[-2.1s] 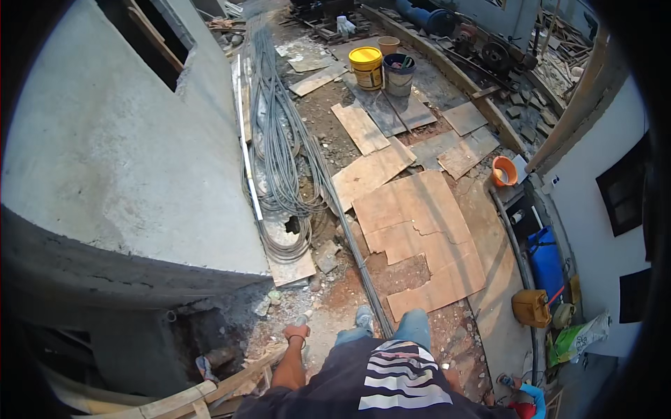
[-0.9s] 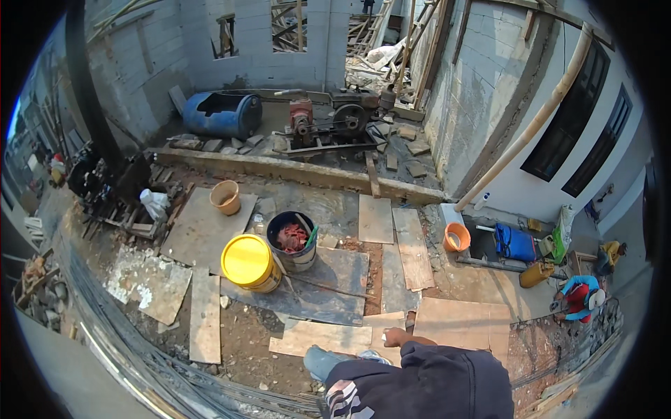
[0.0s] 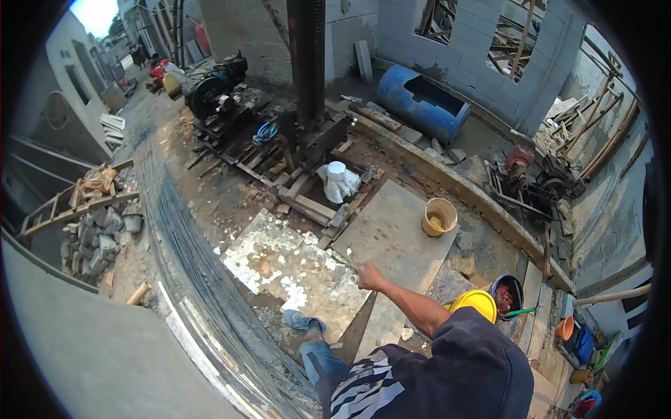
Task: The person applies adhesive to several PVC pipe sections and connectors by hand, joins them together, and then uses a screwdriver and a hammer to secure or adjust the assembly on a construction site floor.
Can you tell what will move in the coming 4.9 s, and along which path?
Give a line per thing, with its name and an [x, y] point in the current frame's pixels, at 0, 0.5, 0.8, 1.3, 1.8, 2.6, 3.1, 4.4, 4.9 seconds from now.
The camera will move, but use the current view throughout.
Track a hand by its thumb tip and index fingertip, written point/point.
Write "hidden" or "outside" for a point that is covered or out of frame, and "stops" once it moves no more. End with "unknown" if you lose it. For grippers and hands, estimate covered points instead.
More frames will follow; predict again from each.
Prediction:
PVC pipe with grey elbow: hidden [188, 320] [174, 286] [139, 230] [127, 180] [118, 157] [114, 139] [109, 115] [108, 111]
short white PVC sleeve with blue print: hidden hidden hidden [196, 177] hidden hidden [144, 113] [124, 91] [128, 90]
left hand: [323, 390]/[322, 392] [193, 335]/[193, 336] [172, 297]/[173, 299] [138, 232]/[139, 234] [128, 180]/[128, 182] [116, 158]/[115, 161] [113, 139]/[112, 143] [110, 114]/[109, 115] [108, 110]/[107, 112]
right hand: [356, 284]/[349, 266] [313, 293]/[315, 277] [239, 223]/[245, 214] [194, 177]/[196, 173] [183, 157]/[185, 155] [152, 126]/[156, 126] [141, 114]/[147, 113] [123, 92]/[124, 91] [128, 97]/[130, 97]

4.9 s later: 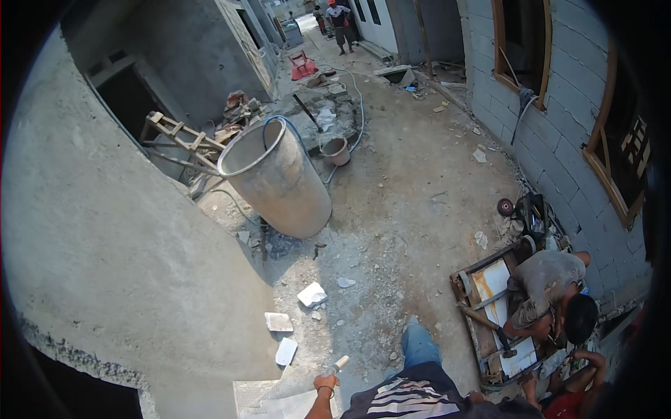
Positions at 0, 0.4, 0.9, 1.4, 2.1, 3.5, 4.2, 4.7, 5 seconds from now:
PVC pipe with grey elbow: [334, 369] [344, 262] [346, 175] [346, 126] hidden [327, 66] [312, 71] [313, 81] [314, 78]
short white PVC sleeve with blue print: [462, 323] [452, 262] [428, 182] [424, 151] [408, 102] [355, 49] [337, 64] [331, 73] [332, 75]
left hand: [335, 380]/[330, 381] [347, 277]/[341, 279] [345, 201]/[338, 206] [345, 131]/[344, 134] [344, 96]/[343, 97] [331, 67]/[329, 69] [316, 72]/[314, 72] [316, 83]/[313, 82] [329, 78]/[327, 79]
right hand: [460, 402]/[467, 399] [444, 269]/[454, 263] [421, 187]/[427, 183] [419, 149]/[425, 150] [404, 101]/[409, 103] [356, 48]/[357, 49] [338, 64]/[337, 64] [332, 72]/[330, 73] [333, 74]/[332, 74]

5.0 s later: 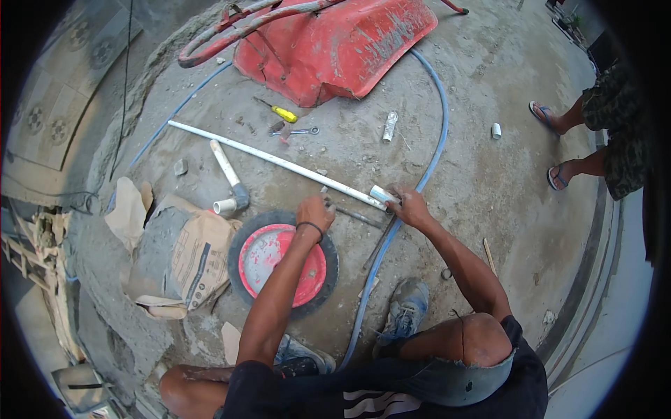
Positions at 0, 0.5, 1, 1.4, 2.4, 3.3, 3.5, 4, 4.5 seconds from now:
short white PVC sleeve with blue print: [383, 196] [370, 187] [363, 195] [369, 196] [387, 215] [347, 220] [336, 221] [279, 194] [294, 177]
long white PVC pipe: [275, 159] [275, 159] [275, 159] [275, 159] [274, 162] [264, 173] [255, 172] [224, 155] [236, 146]
dark metal rod: [356, 216] [358, 215] [352, 210] [366, 228] [328, 192] [309, 219] [301, 211] [299, 203] [309, 192]
short stained PVC piece with wire: [390, 127] [390, 127] [390, 127] [390, 127] [390, 127] [390, 127] [390, 127] [377, 141] [410, 173]
left hand: [333, 210]/[327, 199] [355, 209]/[335, 212] [348, 211]/[330, 216] [365, 226]/[363, 221] [351, 189]/[337, 192] [322, 205]/[307, 203] [307, 205]/[297, 200] [248, 178]/[253, 168] [263, 165]/[272, 151]
right hand: [388, 205]/[390, 189] [379, 195]/[379, 180] [367, 213]/[370, 188] [375, 207]/[379, 191] [388, 226]/[393, 211] [383, 169]/[383, 156] [381, 149]/[381, 136] [383, 162]/[391, 146] [401, 195]/[419, 161]

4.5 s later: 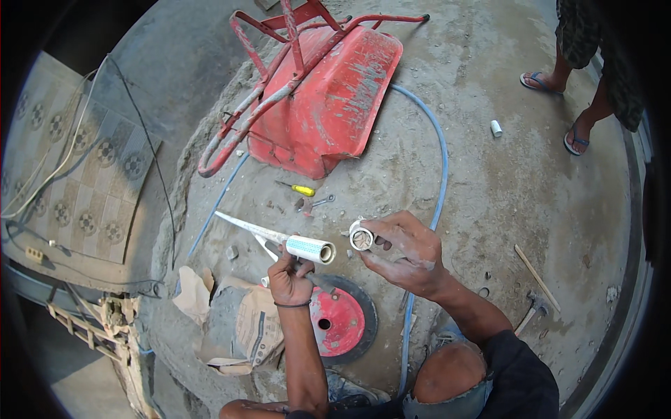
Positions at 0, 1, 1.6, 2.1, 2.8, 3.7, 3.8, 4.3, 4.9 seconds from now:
short white PVC sleeve with blue print: [311, 249] [298, 261] [341, 248] [397, 266] hidden [399, 255] stops
long white PVC pipe: [264, 233] [257, 240] [283, 234] [313, 243] stops
dark metal rod: [297, 268] [292, 279] [305, 257] [363, 269] [380, 263] [388, 302] [388, 302] [383, 304] [379, 303]
short stained PVC piece with wire: [362, 236] [361, 267] [392, 230] [424, 238] [405, 256] [432, 292] [431, 292] [426, 289] [417, 279]
left hand: [280, 248]/[285, 235] [272, 259]/[274, 247] [310, 246]/[305, 245] [373, 260]/[373, 268] [371, 277]/[379, 258] [415, 302]/[412, 286] [418, 304]/[414, 285] [413, 303]/[412, 287] [401, 296]/[398, 286]
right hand: [370, 252]/[369, 222] [367, 286]/[382, 256] [392, 244]/[398, 222] [425, 248]/[430, 229] [411, 266]/[398, 248] [430, 300]/[427, 283] [428, 301]/[429, 284] [424, 299]/[427, 284] [433, 262]/[436, 252]

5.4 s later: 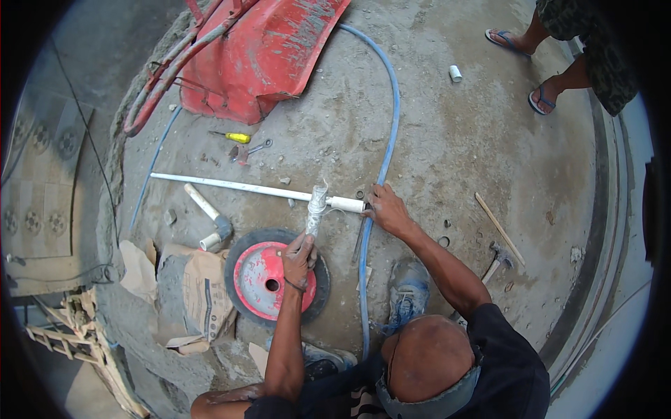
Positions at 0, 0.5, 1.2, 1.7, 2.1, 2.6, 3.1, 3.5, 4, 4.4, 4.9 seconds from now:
short white PVC sleeve with blue print: [348, 204] [353, 203] [361, 201] [415, 171] [410, 193] [401, 226] hidden hidden hidden hidden hidden
long white PVC pipe: [255, 189] [255, 189] [248, 188] [272, 174] [273, 176] [242, 198] [214, 216] [116, 119] hidden hidden hidden
dark metal rod: [306, 247] [343, 255] [349, 259] [331, 232] [313, 229] [284, 224] [220, 223] [200, 269] [167, 254] [150, 274] [163, 290]
short stained PVC piece with wire: [316, 209] [331, 210] [322, 212] [316, 217] [309, 207] [286, 199] [221, 199] [155, 243] [125, 230] [114, 253] [127, 265]
left hand: [311, 235]/[318, 240] [330, 229]/[343, 235] [322, 222]/[346, 223] [341, 227]/[325, 225] [320, 219]/[309, 216] [280, 204]/[286, 199] [219, 202]/[226, 212] [146, 253]/[151, 236] [116, 242]/[122, 223] [103, 264]/[109, 239] [117, 271]/[127, 247]
right hand: [365, 215]/[368, 200] [345, 211]/[335, 194] [334, 197]/[337, 202] [376, 176]/[375, 172] [398, 185]/[392, 177] [358, 230]/[343, 205] [310, 247]/[287, 200] unknown

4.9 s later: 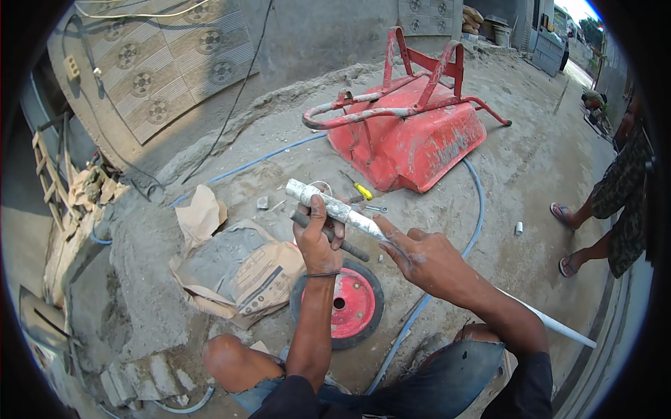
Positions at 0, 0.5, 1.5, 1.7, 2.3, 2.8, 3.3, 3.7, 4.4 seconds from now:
long white PVC pipe: [493, 290] [458, 288] [464, 297] [474, 300] [464, 327] stops
dark metal rod: [331, 237] [339, 237] [349, 239] [341, 224] [374, 241] [394, 253] [406, 274] [407, 279] [391, 302]
short stained PVC piece with wire: [318, 200] [321, 204] [346, 216] [354, 213] [388, 233] [412, 239] [419, 282] [423, 283] [429, 296]
left hand: [310, 195]/[325, 190] [313, 203]/[327, 194] [336, 206]/[345, 207] [358, 210]/[347, 198] [395, 240]/[385, 213] [409, 254]/[407, 223] [427, 281]/[423, 278] [426, 284]/[422, 273] [417, 293]/[423, 292]
right hand: [386, 253]/[382, 216] [380, 249]/[373, 229] [400, 249]/[394, 230] [416, 246]/[413, 229] [419, 250]/[419, 235] [422, 243]/[422, 230] [434, 257]/[431, 261] [437, 259]/[433, 265] [450, 276]/[446, 281]

